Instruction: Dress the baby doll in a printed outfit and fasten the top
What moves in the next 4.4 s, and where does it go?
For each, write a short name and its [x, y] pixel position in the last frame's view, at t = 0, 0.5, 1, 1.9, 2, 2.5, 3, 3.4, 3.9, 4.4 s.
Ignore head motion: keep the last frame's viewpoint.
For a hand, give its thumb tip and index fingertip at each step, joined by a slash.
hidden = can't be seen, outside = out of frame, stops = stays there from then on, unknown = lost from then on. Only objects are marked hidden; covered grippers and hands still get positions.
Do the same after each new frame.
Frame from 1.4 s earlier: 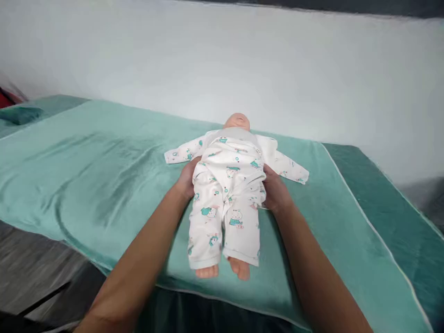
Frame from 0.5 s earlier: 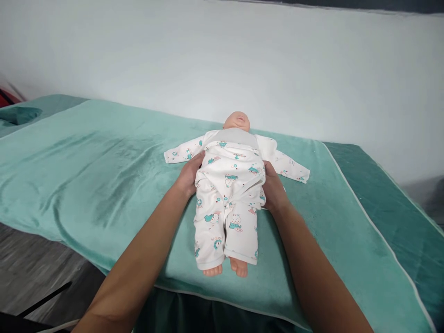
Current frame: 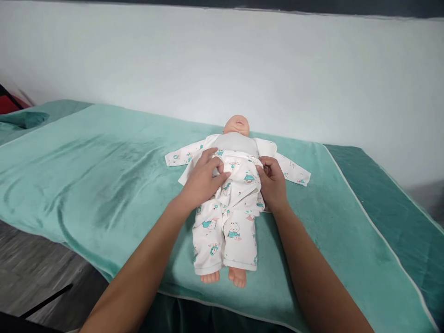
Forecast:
left hand: [226, 171]/[220, 172] [232, 176]/[225, 170] [207, 154]/[204, 157] [203, 153]/[197, 157] [205, 154]/[199, 159] [222, 142]/[218, 145] [215, 140]/[210, 141] [213, 143]/[211, 149] [207, 155]/[208, 159] [206, 164]/[209, 160]
right hand: [256, 165]/[257, 164] [250, 152]/[255, 155] [247, 153]/[248, 157] [239, 144]/[244, 152] [240, 143]/[245, 153] [240, 143]/[244, 152] [237, 141]/[240, 147] [248, 151]/[248, 153] [253, 167]/[255, 171] [247, 175]/[249, 175]

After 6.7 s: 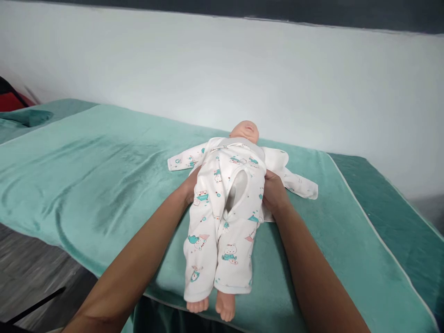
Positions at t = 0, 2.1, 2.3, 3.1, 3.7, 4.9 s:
white printed baby pants: [224, 214] [235, 221] [233, 221] [232, 216] [231, 215] [225, 213]
left hand: [219, 165]/[222, 167] [220, 166]/[223, 163] [214, 164]/[215, 157] [223, 143]/[221, 146] [215, 150]/[216, 153] [195, 208]/[201, 204]
right hand: [253, 179]/[250, 172] [266, 172]/[261, 171] [266, 165]/[266, 163] [237, 146]/[240, 149] [248, 150]/[250, 156] [239, 241]/[231, 217]

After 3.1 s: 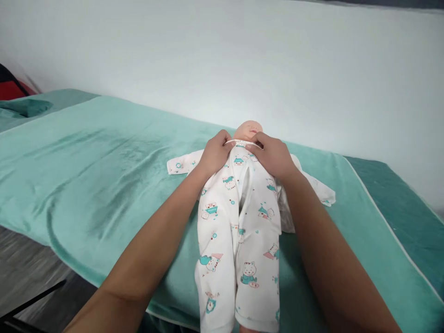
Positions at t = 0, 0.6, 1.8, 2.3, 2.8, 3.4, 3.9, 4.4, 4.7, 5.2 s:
white printed baby pants: [239, 225] [235, 224] [224, 243] [221, 245] [209, 268] [224, 246] [230, 246] [238, 265] [242, 268] [243, 261]
left hand: [232, 143]/[230, 146] [222, 150]/[223, 153] [199, 217]/[206, 212] [198, 259]/[196, 269] [173, 260]/[174, 267] outside/[201, 311] [192, 327]/[198, 318] outside/[252, 315] outside outside
right hand: [248, 146]/[251, 150] [260, 151]/[262, 158] [250, 260]/[242, 233] [230, 323]/[216, 306] outside outside/[209, 327] outside outside outside outside

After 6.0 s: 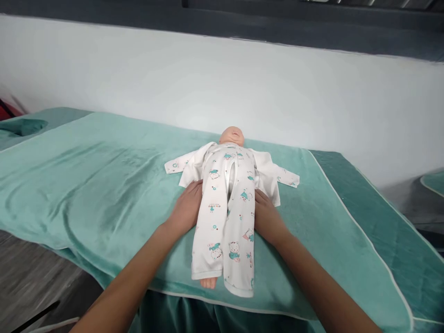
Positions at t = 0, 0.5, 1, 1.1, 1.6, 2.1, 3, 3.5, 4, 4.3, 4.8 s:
baby doll: [230, 176] [236, 168] [237, 175] stops
white printed baby pants: [228, 213] [237, 197] [239, 211] stops
white printed baby top: [264, 170] [264, 170] [268, 168] [267, 168] [265, 172] [243, 169] [232, 176] [237, 173] [240, 177] stops
left hand: [210, 200]/[215, 186] [224, 186]/[224, 174] [210, 200]/[210, 204] [207, 204]/[209, 209] [193, 182]/[187, 178] [188, 181]/[183, 182] [229, 206]/[237, 201] [239, 208]/[242, 203] [234, 139]/[236, 144] [240, 144]/[239, 148] [238, 143]/[238, 145]
right hand: [246, 205]/[237, 196] [253, 193]/[249, 197] [258, 206]/[250, 211] [259, 211]/[253, 217] [276, 186]/[282, 192] [254, 204]/[253, 197] [219, 147]/[224, 143] [245, 139]/[239, 135] [246, 138]/[254, 146] [245, 145]/[248, 150] [244, 140]/[243, 144]

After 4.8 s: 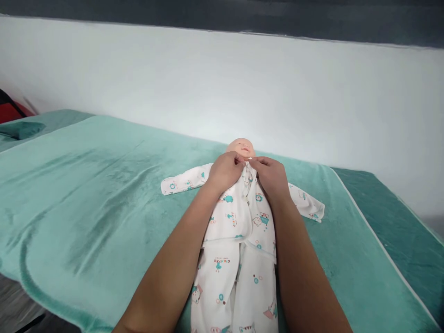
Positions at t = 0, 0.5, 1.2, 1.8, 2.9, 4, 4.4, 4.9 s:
left hand: [243, 163]/[244, 165] [246, 161]/[245, 162] [241, 164]/[243, 163] [247, 184]/[242, 185] [250, 179]/[246, 181] [246, 188]/[244, 180] [242, 205]/[239, 205] [246, 206]/[242, 207]
right hand: [252, 160]/[249, 164] [247, 165]/[249, 162] [246, 179]/[245, 167] [253, 184]/[254, 190] [254, 176]/[253, 184] [242, 194]/[246, 181] [248, 211]/[256, 214] [250, 215]/[259, 225]

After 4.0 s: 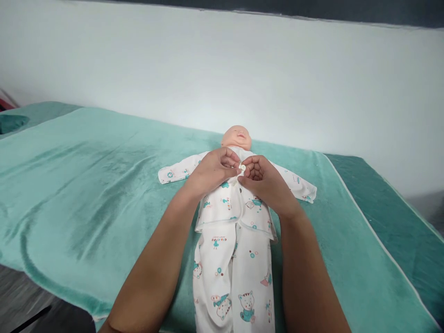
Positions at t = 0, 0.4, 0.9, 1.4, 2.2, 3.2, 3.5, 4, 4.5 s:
left hand: [242, 171]/[240, 164] [238, 186]/[236, 187] [242, 187]/[238, 189] [244, 186]/[241, 190] [245, 190]/[240, 190] [234, 196]/[240, 191] [228, 158]/[235, 155] [229, 156]/[244, 151] [230, 156]/[242, 152]
right hand: [239, 177]/[242, 165] [244, 193]/[252, 195] [246, 197]/[255, 205] [246, 182]/[252, 197] [245, 184]/[248, 186] [254, 175]/[253, 177] [257, 162]/[253, 156] [248, 160]/[241, 158] [246, 160]/[236, 158]

